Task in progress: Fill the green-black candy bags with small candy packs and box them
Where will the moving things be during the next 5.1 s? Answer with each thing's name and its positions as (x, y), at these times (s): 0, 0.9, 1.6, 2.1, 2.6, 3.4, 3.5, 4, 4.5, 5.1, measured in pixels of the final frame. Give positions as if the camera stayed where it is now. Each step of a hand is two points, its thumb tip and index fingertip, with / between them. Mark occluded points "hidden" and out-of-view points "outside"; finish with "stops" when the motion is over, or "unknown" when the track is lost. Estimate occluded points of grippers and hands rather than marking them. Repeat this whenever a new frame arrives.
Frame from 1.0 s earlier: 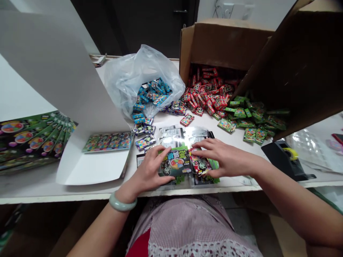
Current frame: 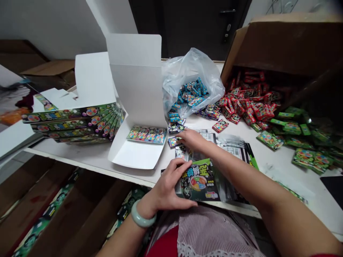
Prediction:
green-black candy bag: (196, 180) (206, 163) (208, 166) (191, 156) (183, 158) (202, 158) (210, 161) (213, 161) (219, 192) (218, 194)
purple candy pack: (176, 141) (224, 156) (226, 163) hidden hidden hidden hidden hidden hidden hidden
blue candy pack: hidden hidden hidden hidden (175, 109) (232, 137) (239, 144) (226, 154) hidden hidden
left hand: (195, 210)/(192, 163) (201, 176)/(198, 147) (202, 181)/(200, 151) (196, 171)/(185, 143) (188, 177)/(176, 147) (200, 170)/(193, 145) (205, 173)/(201, 146) (211, 174)/(203, 147) (208, 178)/(202, 155) (200, 161)/(200, 158)
right hand: (179, 140)/(179, 140) (235, 155)/(231, 147) (223, 155)/(219, 148) (207, 149)/(201, 149) (169, 113)/(173, 115) (237, 145)/(241, 127) (243, 154)/(247, 131) (227, 160)/(225, 150) (232, 168)/(230, 163) (224, 165)/(223, 163)

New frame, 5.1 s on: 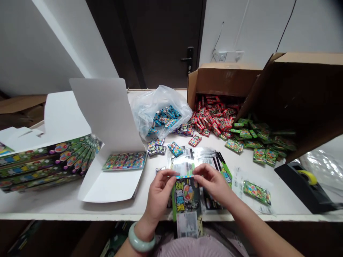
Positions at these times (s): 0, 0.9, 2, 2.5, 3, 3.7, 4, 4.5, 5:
green-black candy bag: (187, 203) (185, 206) (193, 201) (189, 204) (187, 205) (121, 165) (124, 161) stops
green-black candy bag: (183, 164) (183, 164) (183, 164) (183, 164) (183, 164) (183, 164) (183, 164) (183, 189) (172, 194)
left hand: (175, 178)/(175, 175) (178, 189)/(180, 186) (183, 180)/(182, 177) (181, 182)/(183, 184) (185, 192)/(181, 180) (124, 169)/(130, 160) (148, 173)/(145, 161) (171, 179)/(169, 170) (167, 181)/(171, 175)
right hand: (195, 176)/(195, 175) (194, 186)/(193, 188) (245, 166)/(246, 170) (186, 178)/(191, 180) (184, 181)/(186, 181) (183, 169)/(180, 163) (180, 178)/(178, 160) (179, 174)/(179, 160) (184, 179)/(183, 173)

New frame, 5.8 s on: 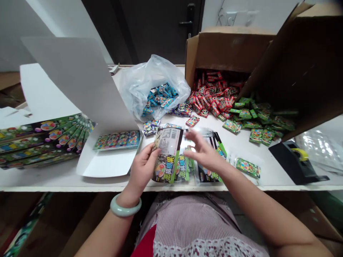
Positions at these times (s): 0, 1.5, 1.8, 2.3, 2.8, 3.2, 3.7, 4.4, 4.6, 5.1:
green-black candy bag: (167, 155) (181, 159) (180, 166) (190, 176) (191, 179) (190, 179) (189, 180) (191, 181) (192, 181) (197, 175)
left hand: (161, 150)/(162, 144) (177, 173)/(176, 165) (172, 160)/(173, 153) (182, 160)/(180, 152) (181, 158)/(182, 153) (183, 158)/(182, 149) (185, 155)/(182, 154) (184, 164)/(184, 162) (183, 164)/(184, 163) (182, 156)/(182, 156)
right hand: (182, 151)/(183, 134) (188, 165)/(190, 164) (186, 174)/(197, 176) (200, 161)/(203, 148) (205, 156)/(203, 156) (203, 156)/(202, 153) (195, 155)/(197, 155) (201, 164)/(198, 160) (201, 163)/(199, 161) (206, 157)/(201, 153)

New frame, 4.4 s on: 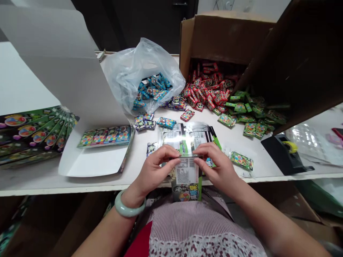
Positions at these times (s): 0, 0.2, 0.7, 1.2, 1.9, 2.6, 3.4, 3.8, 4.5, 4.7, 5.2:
green-black candy bag: (186, 179) (188, 180) (192, 173) (189, 171) (189, 170) (186, 171) (187, 179) (188, 179) (165, 152) (170, 143) (181, 148)
left hand: (180, 162)/(179, 160) (178, 162)/(179, 161) (178, 153)/(178, 153) (177, 151)/(176, 150) (176, 151)/(175, 149) (174, 151)/(173, 150) (182, 155)/(182, 157) (189, 157)/(184, 155) (145, 133)/(144, 127) (150, 137)/(146, 134) (172, 154)/(171, 140)
right hand: (197, 161)/(194, 157) (198, 160)/(195, 158) (202, 153)/(198, 150) (226, 148)/(226, 143) (230, 144)/(229, 144) (229, 147)/(227, 148) (186, 152)/(190, 153) (186, 151)/(190, 152) (217, 123)/(215, 122) (230, 120)/(232, 116) (227, 131)/(225, 118)

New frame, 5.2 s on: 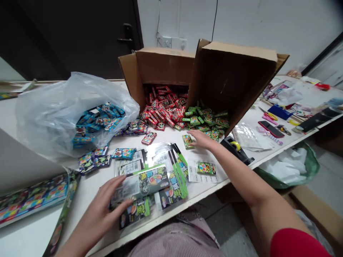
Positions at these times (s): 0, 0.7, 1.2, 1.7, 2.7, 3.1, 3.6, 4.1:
green-black candy bag: (140, 184) (140, 180) (144, 189) (137, 189) (127, 182) (131, 187) (126, 189) (113, 194)
green candy pack: (188, 141) (169, 169) (167, 178) hidden hidden hidden hidden hidden
red candy pack: (149, 138) (149, 138) (149, 138) (149, 138) (153, 150) (156, 171) hidden hidden
left hand: (128, 198)/(127, 179) (136, 197)/(133, 166) (143, 211)/(139, 175) (137, 206)/(130, 177) (128, 197)/(115, 170) (134, 204)/(121, 174) (131, 205)/(118, 175) (114, 212)/(99, 183)
right hand: (188, 147)/(184, 135) (168, 185)/(155, 163) (166, 203)/(153, 170) (150, 182)/(145, 170) (151, 139)/(154, 139) (150, 161)/(150, 162) (139, 176)/(136, 171) (128, 126)/(129, 122)

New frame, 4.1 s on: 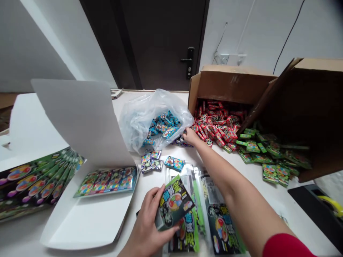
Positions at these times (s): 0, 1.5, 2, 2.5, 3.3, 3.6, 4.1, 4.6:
green-black candy bag: (173, 203) (179, 200) (194, 212) (179, 218) (171, 214) (177, 214) (189, 217) (190, 228)
blue candy pack: (175, 163) (175, 163) (175, 163) (175, 163) (206, 176) (218, 187) (220, 201) (221, 222)
purple candy pack: (183, 140) (216, 167) (213, 202) hidden hidden hidden hidden hidden
pair of purple candy packs: (180, 142) (188, 152) stops
left hand: (170, 223)/(165, 188) (181, 215)/(173, 184) (191, 233)/(187, 196) (181, 239)/(172, 199) (175, 231)/(166, 195) (179, 233)/(173, 196) (187, 238)/(186, 198) (187, 251)/(188, 207)
right hand: (182, 135)/(183, 131) (222, 171)/(219, 153) (215, 203)/(209, 183) (192, 169)/(189, 170) (215, 184)/(209, 174) (232, 194)/(219, 189) (229, 222)/(218, 191) (230, 254)/(211, 211)

